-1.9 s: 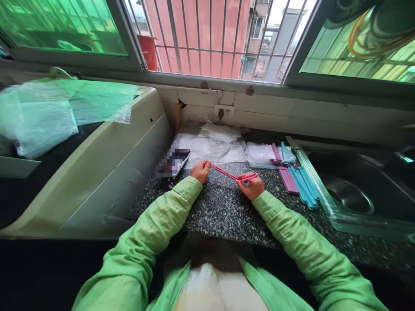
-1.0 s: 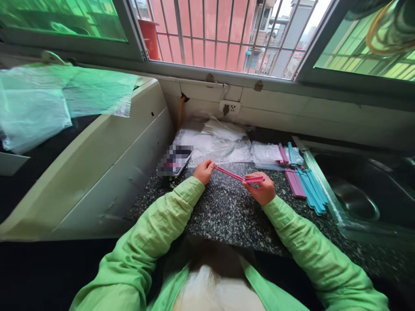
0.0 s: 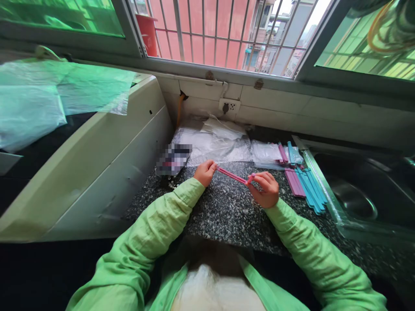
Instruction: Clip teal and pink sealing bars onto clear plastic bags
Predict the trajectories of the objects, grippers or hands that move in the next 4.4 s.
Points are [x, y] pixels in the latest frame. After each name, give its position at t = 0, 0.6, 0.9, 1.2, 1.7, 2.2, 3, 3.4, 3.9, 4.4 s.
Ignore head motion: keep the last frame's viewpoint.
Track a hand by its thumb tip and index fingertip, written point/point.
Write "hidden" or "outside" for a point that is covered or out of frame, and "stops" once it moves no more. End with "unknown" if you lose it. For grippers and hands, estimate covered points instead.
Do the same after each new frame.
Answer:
pink sealing clip: [240, 179] [237, 179] [236, 179] [235, 179] [234, 179] [233, 179] stops
left hand: [216, 164]/[214, 170] [218, 166]/[215, 173] [219, 167]/[216, 174] [219, 167]/[216, 174] [220, 167]/[217, 174] [221, 168]/[218, 175] [221, 170]/[221, 177] stops
right hand: [247, 181]/[247, 180] [247, 182]/[246, 180] [245, 183]/[244, 180] [244, 184]/[242, 181] [243, 185]/[241, 182] [241, 185]/[239, 182] [239, 185]/[239, 183] stops

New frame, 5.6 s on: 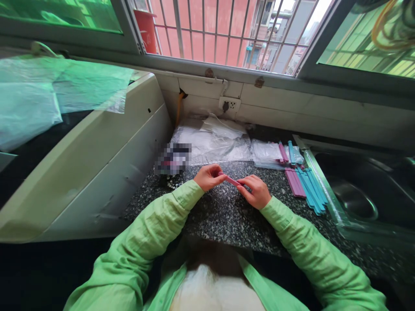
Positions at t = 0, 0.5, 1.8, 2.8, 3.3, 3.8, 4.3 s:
pink sealing clip: [231, 181] [232, 180] [232, 179] [231, 177] [232, 177] [239, 177] [269, 180]
left hand: [228, 177]/[221, 178] [231, 176]/[226, 174] [230, 177]/[225, 176] [228, 172]/[223, 174] [227, 170]/[220, 174] [233, 169]/[226, 171] [264, 171]/[259, 168]
right hand: [238, 186]/[236, 183] [237, 187]/[237, 187] [237, 184]/[237, 184] [236, 184]/[237, 182] [239, 184]/[240, 183] [244, 185]/[247, 185] [273, 187]/[275, 188]

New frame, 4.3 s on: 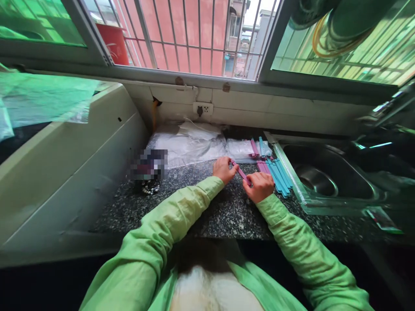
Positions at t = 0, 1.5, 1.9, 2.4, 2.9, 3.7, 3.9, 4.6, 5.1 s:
pink sealing clip: [241, 173] [268, 177] [267, 176] hidden hidden hidden hidden hidden hidden
pink sealing clip: [255, 149] [255, 149] [255, 149] [255, 150] [255, 150] [247, 154] [239, 153] [205, 167] [202, 170]
small clear plastic bag: [241, 149] [241, 149] [241, 149] [233, 145] [232, 147] [241, 150] [234, 158] [203, 177] [198, 180]
left hand: [237, 165]/[232, 163] [271, 166]/[264, 163] [270, 162]/[265, 160] [255, 143]/[251, 142] [255, 144]/[250, 143] [246, 146]/[239, 146] [238, 148]/[231, 149] [205, 164]/[201, 165] [200, 165]/[199, 167]
right hand: [245, 179]/[247, 180] [271, 178]/[272, 181] [269, 174]/[272, 175] [256, 153]/[259, 155] [256, 153]/[259, 156] [248, 154]/[251, 158] [240, 157]/[243, 160] [211, 176]/[214, 178] [210, 178]/[212, 179]

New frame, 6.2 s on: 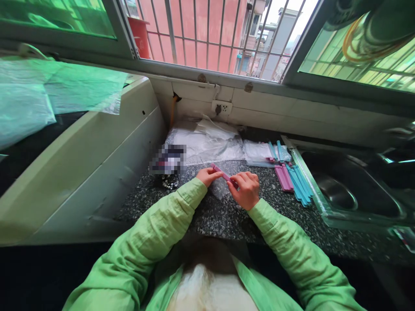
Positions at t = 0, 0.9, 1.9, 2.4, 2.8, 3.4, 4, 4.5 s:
left hand: [225, 173]/[222, 175] [224, 170]/[220, 176] [221, 166]/[221, 178] stops

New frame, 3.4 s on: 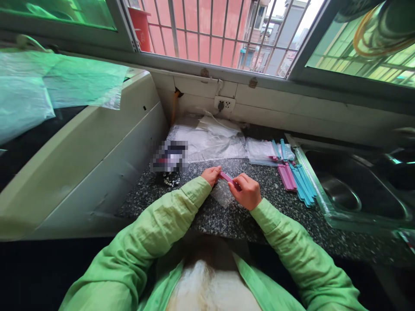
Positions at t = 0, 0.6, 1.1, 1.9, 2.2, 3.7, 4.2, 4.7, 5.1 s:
small clear plastic bag: [222, 193] [223, 193] [223, 193] [224, 192] [223, 192] [220, 186] stops
left hand: [224, 163]/[220, 176] [224, 164]/[220, 177] [224, 163]/[220, 177] [227, 178]/[228, 178] [228, 181]/[228, 179] [222, 158]/[218, 170] [225, 166]/[222, 172] [225, 172]/[224, 172] [224, 171]/[223, 171]

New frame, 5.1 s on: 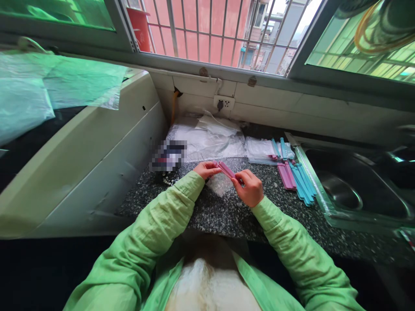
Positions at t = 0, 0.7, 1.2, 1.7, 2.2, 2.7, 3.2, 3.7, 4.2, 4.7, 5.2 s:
pink sealing clip: [227, 171] [231, 171] [232, 174] [233, 175] [235, 175] [235, 175] [234, 172] [234, 171] [234, 171] [235, 173] [237, 176]
small clear plastic bag: [219, 182] [219, 180] [219, 178] [218, 176] [218, 175] [217, 173] [216, 171] [216, 170] [216, 170] [217, 172] [220, 174]
left hand: [223, 170]/[222, 170] [222, 168]/[220, 169] [220, 167]/[218, 168] [219, 165]/[216, 166] [216, 163]/[213, 164] [215, 162]/[211, 163] [212, 160]/[208, 159] [211, 159]/[205, 159] [211, 158]/[206, 159] [215, 160]/[210, 161] [218, 164]/[215, 164]
right hand: [233, 178]/[234, 179] [237, 177]/[237, 176] [238, 177]/[239, 176] [239, 177]/[240, 177] [240, 175]/[242, 178] [240, 176]/[241, 176] [241, 175]/[242, 176] [242, 174]/[243, 175] [242, 174]/[243, 174] [238, 175]/[241, 172] [234, 179]/[236, 174]

